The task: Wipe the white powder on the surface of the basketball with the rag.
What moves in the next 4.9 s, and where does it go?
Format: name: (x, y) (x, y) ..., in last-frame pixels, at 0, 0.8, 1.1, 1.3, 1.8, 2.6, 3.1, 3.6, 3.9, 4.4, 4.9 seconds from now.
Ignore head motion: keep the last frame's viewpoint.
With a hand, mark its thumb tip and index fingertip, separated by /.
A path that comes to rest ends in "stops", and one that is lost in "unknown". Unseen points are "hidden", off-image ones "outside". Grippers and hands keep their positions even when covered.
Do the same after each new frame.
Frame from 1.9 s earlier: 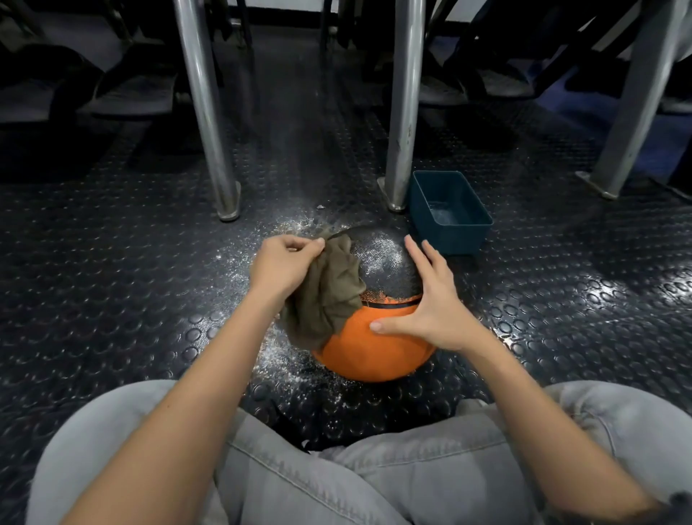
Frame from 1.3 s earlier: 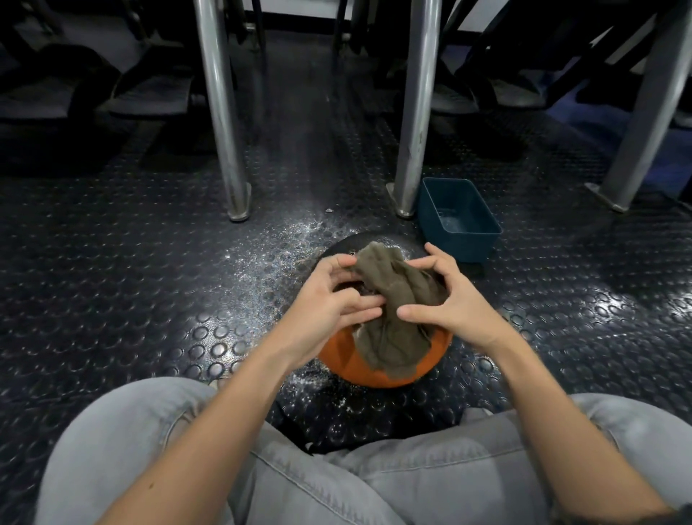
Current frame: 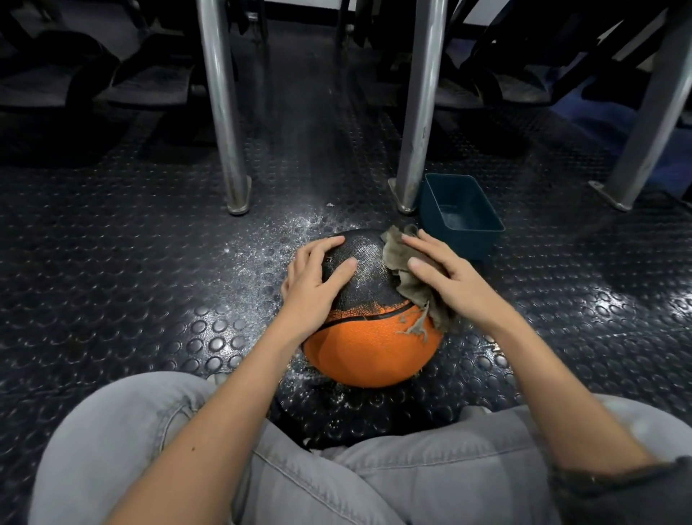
orange and black ball: (371, 310) (376, 314) (386, 315) (384, 317) (388, 321) (387, 317) (377, 310) (368, 310) (372, 313) (383, 291) (381, 300)
olive-gray rag: (414, 276) (398, 278) (449, 273) (406, 273) (405, 275) (447, 275) (442, 284) (450, 315) (448, 315) (461, 283) (407, 252)
left hand: (355, 255)/(345, 235) (389, 333)/(364, 243) (404, 339)/(379, 242) (399, 344)/(371, 245) (404, 352)/(369, 245) (401, 340)/(368, 240) (397, 323)/(349, 234) (309, 241)/(295, 244) (309, 252)/(335, 276) (325, 239)/(323, 248) (357, 264)/(326, 239)
right hand: (405, 265)/(396, 236) (389, 269)/(386, 259) (432, 244)/(427, 243) (391, 257)/(387, 251) (387, 265)/(379, 258) (427, 246)/(423, 241) (423, 254)/(417, 245) (444, 271)/(426, 287) (442, 275)/(430, 286) (458, 252)/(450, 257) (404, 255)/(395, 248)

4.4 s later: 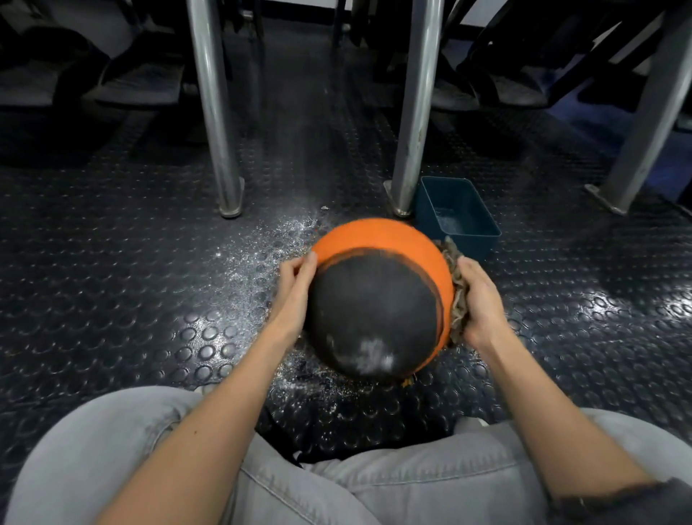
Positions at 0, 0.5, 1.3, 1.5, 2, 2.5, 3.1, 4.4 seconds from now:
olive-gray rag: (456, 292) (402, 262) (410, 267) (455, 294) (454, 305) (424, 283) (408, 271) (428, 279)
left hand: (318, 246)/(316, 255) (350, 273)/(318, 246) (336, 256)/(307, 246) (346, 260)/(315, 243) (324, 263)/(302, 266) (383, 304)/(344, 232) (394, 317)/(367, 236) (398, 324)/(366, 237)
right hand: (454, 260)/(445, 265) (399, 265)/(389, 256) (408, 254)/(403, 238) (458, 257)/(437, 264) (453, 263)/(438, 281) (433, 254)/(432, 235) (407, 261)/(404, 248) (429, 253)/(419, 239)

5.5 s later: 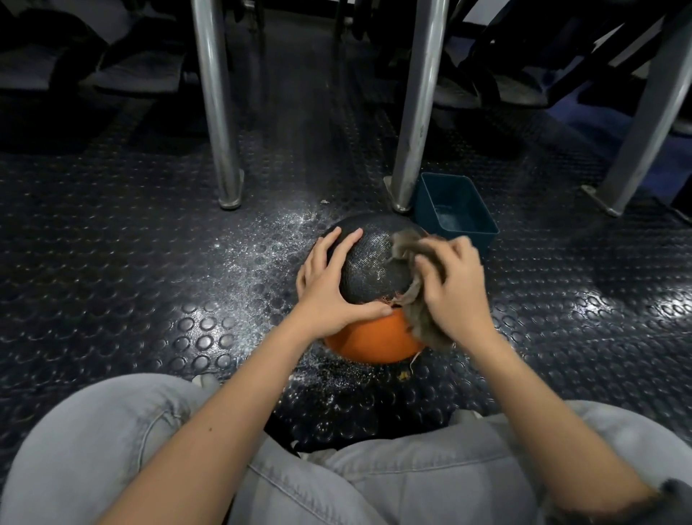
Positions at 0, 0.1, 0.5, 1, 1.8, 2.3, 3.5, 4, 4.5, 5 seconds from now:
orange and black ball: (375, 289) (379, 289) (379, 289) (381, 289) (381, 299) (389, 307) (386, 308) (373, 295) (353, 296) (354, 294)
olive-gray rag: (417, 284) (438, 279) (449, 287) (443, 284) (452, 274) (414, 257) (406, 246) (446, 284) (439, 302) (431, 297)
left hand: (399, 311)/(367, 227) (401, 312)/(371, 229) (395, 312)/(368, 228) (400, 315)/(370, 229) (387, 303)/(368, 228) (402, 336)/(370, 240) (401, 335)/(369, 239) (397, 289)/(340, 229) (336, 246)/(328, 234) (335, 243)/(324, 226)
right hand: (417, 254)/(415, 241) (439, 237)/(437, 227) (451, 245)/(448, 235) (447, 250)/(445, 240) (439, 256)/(428, 232) (429, 252)/(404, 248) (423, 255)/(393, 254) (448, 257)/(432, 235) (438, 272)/(433, 252) (433, 265)/(429, 251)

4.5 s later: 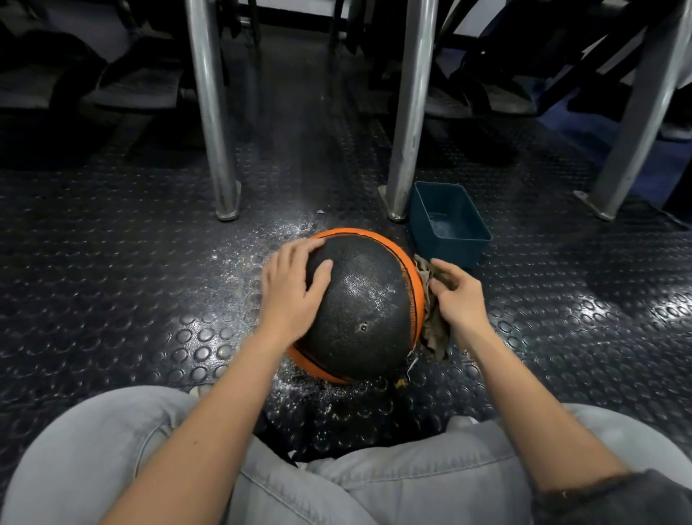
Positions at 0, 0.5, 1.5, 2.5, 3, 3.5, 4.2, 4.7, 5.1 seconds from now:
orange and black ball: (348, 305) (348, 303) (348, 295) (349, 289) (359, 298) (365, 303) (369, 312) (378, 317) (382, 315)
olive-gray rag: (434, 308) (425, 304) (402, 308) (418, 310) (431, 319) (409, 272) (390, 272) (420, 285) (447, 291)
left hand: (330, 257)/(323, 244) (329, 253)/(319, 237) (328, 244)/(315, 230) (335, 235)/(299, 232) (338, 267)/(302, 252) (363, 310)/(333, 225) (385, 354)/(357, 243) (388, 362)/(374, 248) (390, 360)/(381, 250)
right hand: (432, 279)/(426, 260) (427, 273)/(422, 259) (406, 285)/(402, 272) (422, 275)/(422, 270) (431, 282)/(420, 285) (409, 258)/(408, 241) (384, 258)/(380, 248) (410, 243)/(409, 240) (441, 244)/(437, 245)

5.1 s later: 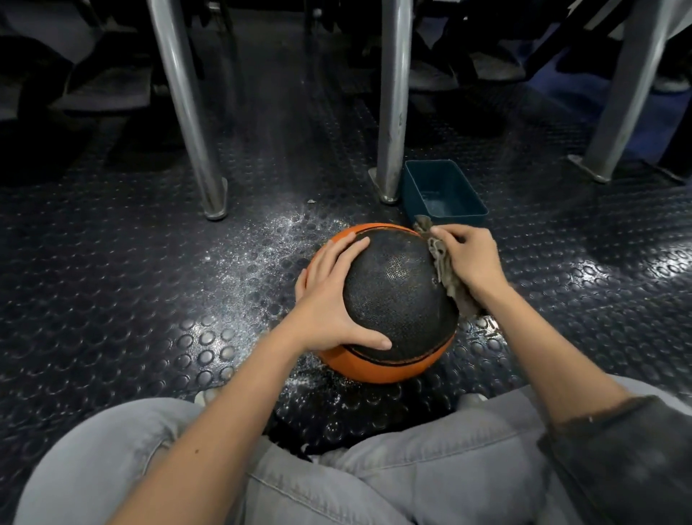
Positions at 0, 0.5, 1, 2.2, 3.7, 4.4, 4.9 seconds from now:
orange and black ball: (381, 303) (387, 301) (388, 299) (390, 300) (374, 282) (367, 280) (385, 280)
olive-gray rag: (446, 271) (454, 274) (430, 265) (440, 261) (418, 259) (414, 269) (457, 273)
left hand: (393, 348)/(373, 236) (399, 341)/(381, 236) (401, 336)/(376, 230) (405, 342)/(380, 236) (394, 289)/(335, 217) (384, 281)/(325, 218) (397, 281)/(372, 229)
right hand: (435, 224)/(431, 225) (436, 224)/(434, 222) (420, 221)/(420, 214) (425, 213)/(420, 211) (422, 221)/(419, 219) (423, 229)/(419, 225) (463, 240)/(453, 246)

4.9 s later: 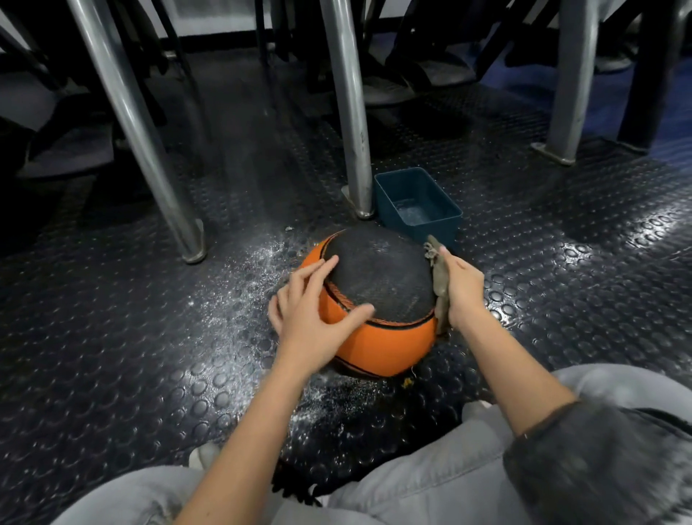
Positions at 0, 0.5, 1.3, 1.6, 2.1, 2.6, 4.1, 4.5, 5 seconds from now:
orange and black ball: (368, 301) (352, 301) (344, 296) (344, 292) (346, 293) (359, 298) stops
olive-gray rag: (439, 281) (413, 274) (374, 276) (401, 274) (415, 286) (422, 254) (375, 270) (390, 261) (406, 254)
left hand: (376, 303)/(344, 254) (367, 346)/(324, 246) (375, 327)/(305, 246) (379, 318)/(308, 245) (300, 256)/(278, 258) (329, 280)/(284, 283) (367, 297)/(314, 244) (377, 297)/(321, 240) (371, 294)/(320, 241)
right hand: (439, 247)/(430, 255) (410, 237)/(403, 237) (375, 258)/(372, 240) (403, 239)/(398, 229) (414, 245)/(406, 258) (413, 238)/(407, 243) (367, 267)/(367, 235) (377, 241)/(370, 225) (394, 230)/(389, 237)

